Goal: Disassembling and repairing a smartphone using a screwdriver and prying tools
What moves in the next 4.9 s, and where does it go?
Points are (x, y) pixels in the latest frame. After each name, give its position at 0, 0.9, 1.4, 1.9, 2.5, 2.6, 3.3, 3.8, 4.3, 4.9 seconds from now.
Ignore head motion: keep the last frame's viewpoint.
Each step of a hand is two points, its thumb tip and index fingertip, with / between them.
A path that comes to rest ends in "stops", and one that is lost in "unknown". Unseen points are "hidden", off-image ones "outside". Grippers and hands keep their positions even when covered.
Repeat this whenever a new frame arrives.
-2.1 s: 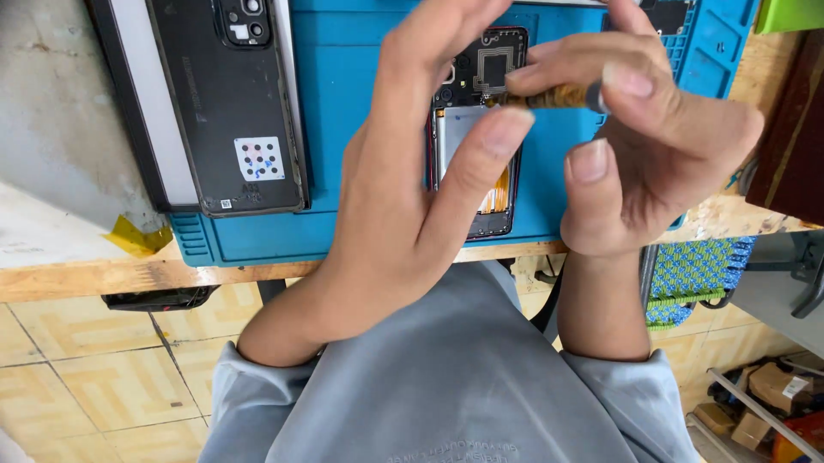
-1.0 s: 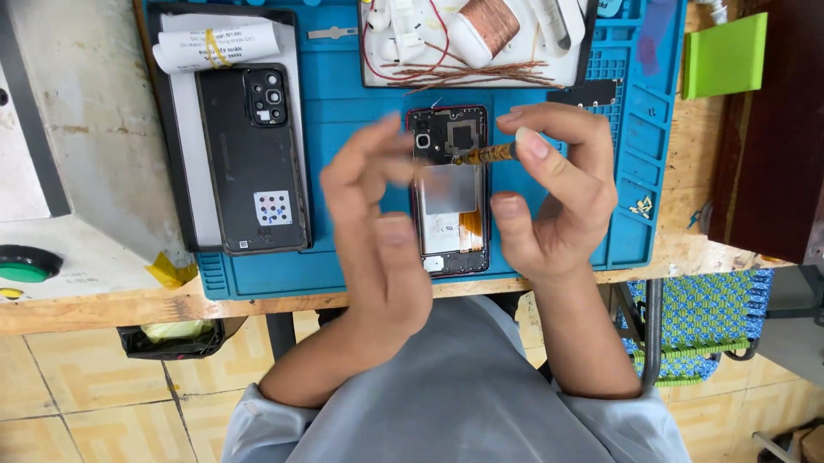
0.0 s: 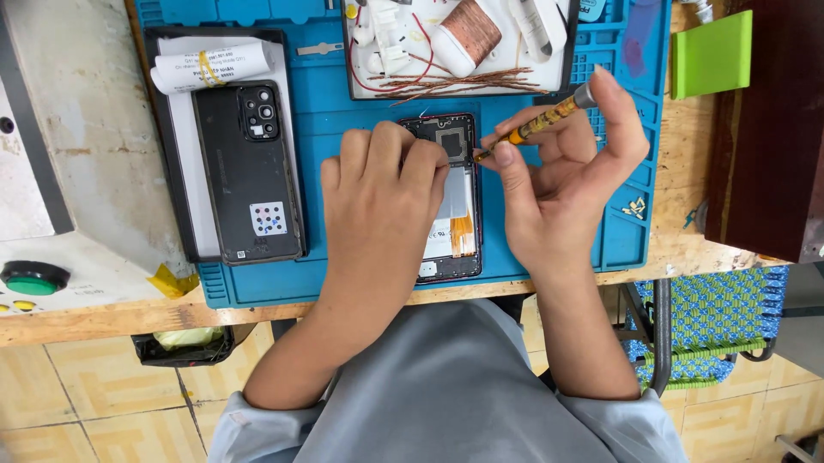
orange patterned precision screwdriver: (538, 123) (510, 153) (490, 163) (494, 158) (495, 156) (493, 158) (500, 154) (530, 144) (446, 134) (383, 170)
left hand: (434, 157)/(430, 165) (429, 145)/(433, 176) (350, 173)/(347, 178) (290, 236)/(261, 211) (327, 261)/(275, 213) (334, 254)/(313, 206) (398, 228)/(419, 126) (462, 197)/(445, 181) (251, 170)/(225, 137) (395, 185)/(378, 91)
right hand: (502, 142)/(600, 88) (490, 169)/(539, 138) (486, 178)/(515, 153) (496, 172)/(521, 145) (496, 169)/(518, 137) (493, 175)/(514, 142) (501, 169)/(531, 125) (492, 165)/(617, 91) (426, 155)/(483, 111) (408, 245)/(382, 150)

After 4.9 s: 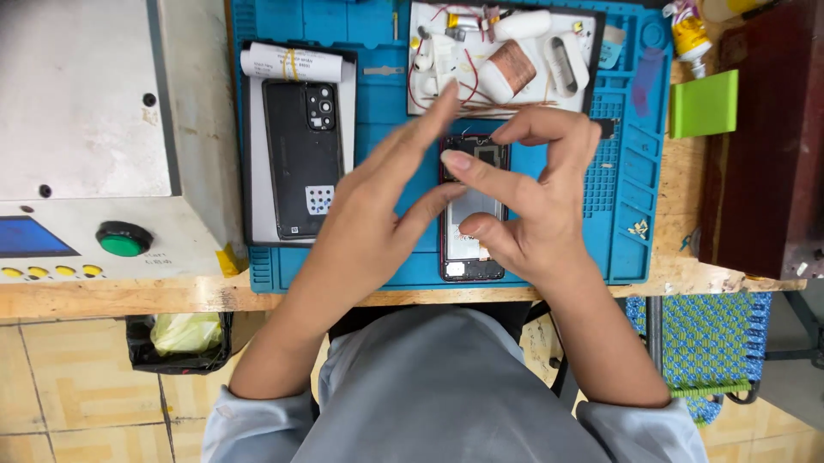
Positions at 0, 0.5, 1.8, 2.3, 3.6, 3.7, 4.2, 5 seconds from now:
orange patterned precision screwdriver: (453, 165) hidden hidden hidden (500, 131) (505, 132) (513, 112) (465, 123)
left hand: (453, 182)/(455, 103) (476, 179)/(511, 140) (448, 192)/(432, 122) (497, 175)/(517, 129) (443, 200)/(438, 177) (455, 198)/(442, 169) (337, 166)/(335, 158) (399, 171)/(391, 124)
right hand: (470, 226)/(451, 150) (470, 222)/(458, 160) (496, 222)/(478, 146) (494, 221)/(478, 146) (479, 154)/(546, 89) (479, 157)/(553, 89) (488, 130)/(562, 85) (454, 147)/(483, 99)

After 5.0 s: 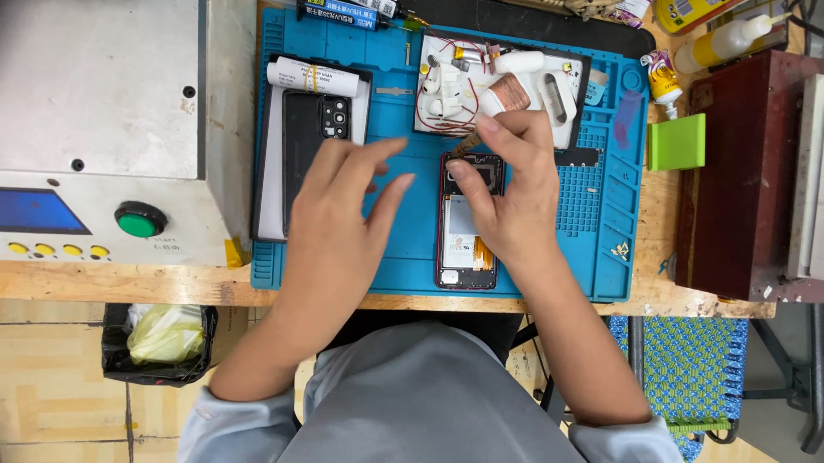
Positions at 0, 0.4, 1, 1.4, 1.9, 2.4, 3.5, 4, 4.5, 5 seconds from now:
orange patterned precision screwdriver: (469, 141) hidden hidden hidden (471, 158) (475, 151) (542, 124) (499, 131) (480, 148) (486, 151)
left hand: (408, 179)/(403, 138) (470, 141)/(489, 124) (481, 165)/(481, 121) (459, 160)/(485, 85) (404, 130)/(457, 96) (444, 142)/(458, 73) (434, 181)/(422, 177) (316, 149)/(313, 133) (413, 149)/(430, 111) (495, 150)/(476, 146)
right hand: (457, 163)/(485, 122) (454, 189)/(468, 104) (452, 185)/(464, 120) (460, 181)/(473, 114) (459, 187)/(475, 116) (461, 174)/(477, 115) (511, 145)/(587, 87) (487, 147)/(538, 93) (452, 164)/(490, 121) (470, 190)/(482, 123)

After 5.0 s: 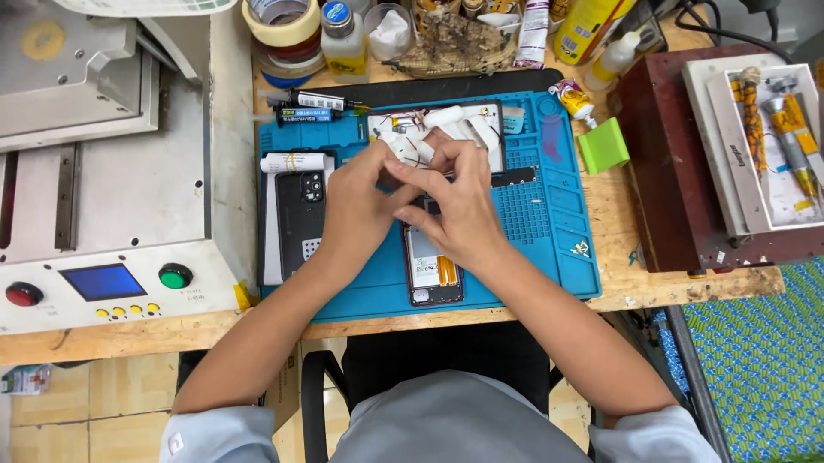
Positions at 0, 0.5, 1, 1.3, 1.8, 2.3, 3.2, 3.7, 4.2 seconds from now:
orange patterned precision screwdriver: (410, 182) (410, 182) (409, 180) (405, 181) (405, 182) (428, 164) (429, 165) (419, 175) (417, 181)
left hand: (421, 181)/(400, 180) (369, 171)/(383, 126) (365, 184)/(376, 117) (357, 188)/(357, 124) (353, 179)/(380, 138) (399, 211)/(398, 170) (413, 213)/(400, 203) (302, 187)/(302, 185) (333, 171)/(308, 207)
right hand: (395, 211)/(393, 162) (401, 208)/(402, 154) (403, 210)/(403, 156) (403, 208)/(398, 155) (408, 193)/(393, 165) (422, 184)/(445, 130) (420, 184)/(451, 132) (415, 196)/(426, 150) (413, 201)/(424, 158)

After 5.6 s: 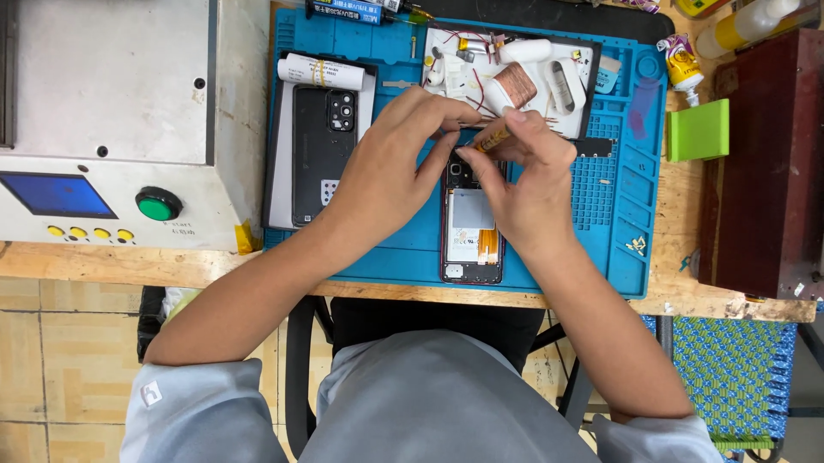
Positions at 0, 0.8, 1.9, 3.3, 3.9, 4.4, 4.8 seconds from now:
orange patterned precision screwdriver: (491, 139) (480, 135) (472, 142) (516, 119) (492, 138) (510, 128) (511, 131)
left hand: (453, 136)/(477, 121) (485, 143)/(507, 105) (431, 114)/(457, 74) (322, 121)/(317, 121) (487, 160)/(512, 86) (527, 134)/(495, 126) (445, 90)/(484, 93)
right hand: (464, 155)/(505, 112) (498, 175)/(492, 105) (478, 162)/(490, 113) (493, 141)/(541, 94) (512, 152)/(505, 111) (529, 144)/(512, 102) (535, 148)/(530, 89)

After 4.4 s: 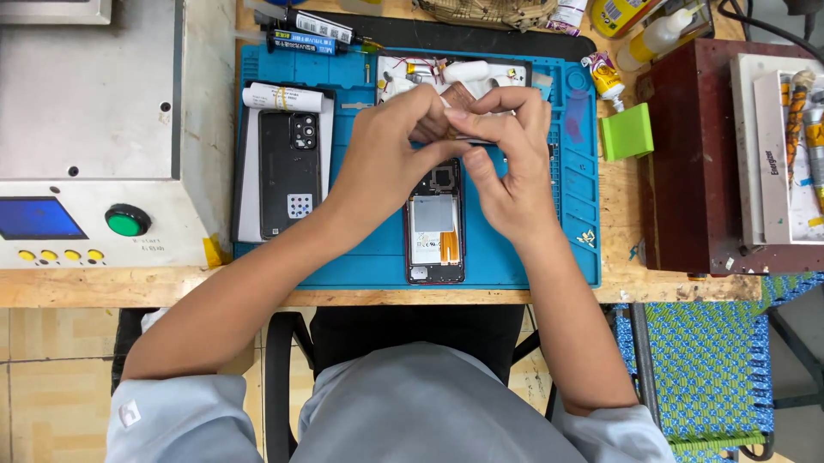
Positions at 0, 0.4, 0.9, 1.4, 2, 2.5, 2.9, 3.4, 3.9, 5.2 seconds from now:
orange patterned precision screwdriver: (452, 134) (452, 135) (443, 139) (448, 141) (450, 135) (474, 115) (502, 120) (497, 128) (483, 140) (480, 136)
left hand: (469, 139)/(438, 133) (387, 100)/(425, 104) (408, 117)/(425, 59) (389, 104)/(418, 67) (419, 113)/(432, 47) (419, 153)/(428, 125) (389, 168)/(373, 168) (304, 155)/(281, 166) (305, 156)/(284, 146) (446, 148)/(453, 73)
right hand: (467, 145)/(450, 111) (472, 148)/(465, 100) (460, 158)/(452, 111) (450, 157)/(450, 110) (446, 147)/(450, 107) (468, 131)/(508, 78) (492, 130)/(539, 82) (484, 139)/(523, 92) (466, 154)/(501, 121) (501, 141)/(498, 107)

